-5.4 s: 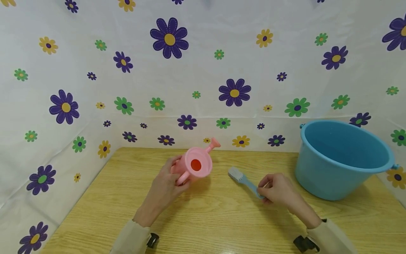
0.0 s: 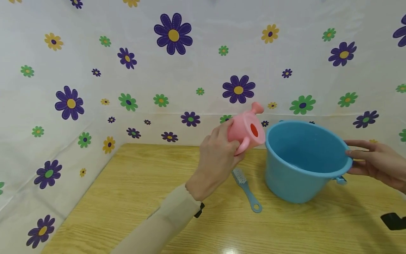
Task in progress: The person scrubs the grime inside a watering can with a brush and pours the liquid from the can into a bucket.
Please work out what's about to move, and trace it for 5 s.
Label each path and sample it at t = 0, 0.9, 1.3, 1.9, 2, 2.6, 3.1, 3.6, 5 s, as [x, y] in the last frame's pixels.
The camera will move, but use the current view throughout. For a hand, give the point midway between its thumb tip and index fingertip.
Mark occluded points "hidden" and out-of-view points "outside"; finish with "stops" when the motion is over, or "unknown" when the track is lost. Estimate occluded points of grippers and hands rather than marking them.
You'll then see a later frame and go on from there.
pink watering can: [244, 132] [262, 127] [269, 126] [270, 125] [271, 125] [279, 125] [281, 124] [283, 123] [290, 124]
left hand: [233, 146] [260, 139] [265, 138] [263, 140] [260, 140] [266, 148] [264, 147] [266, 143] [265, 138]

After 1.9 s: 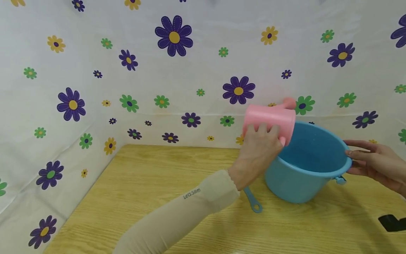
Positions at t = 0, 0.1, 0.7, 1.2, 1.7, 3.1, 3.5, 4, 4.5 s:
pink watering can: [270, 125] [271, 125] [278, 126] [280, 125] [283, 123] [290, 124] [290, 124] [288, 133] [288, 131]

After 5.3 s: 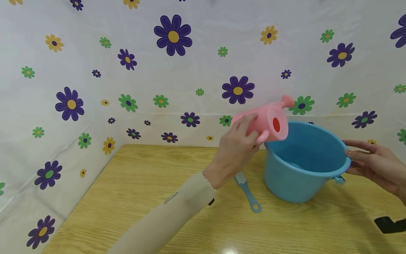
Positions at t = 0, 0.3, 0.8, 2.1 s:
pink watering can: [262, 124] [254, 132] [229, 144] [188, 163]
left hand: [248, 138] [238, 148] [216, 150] [178, 164]

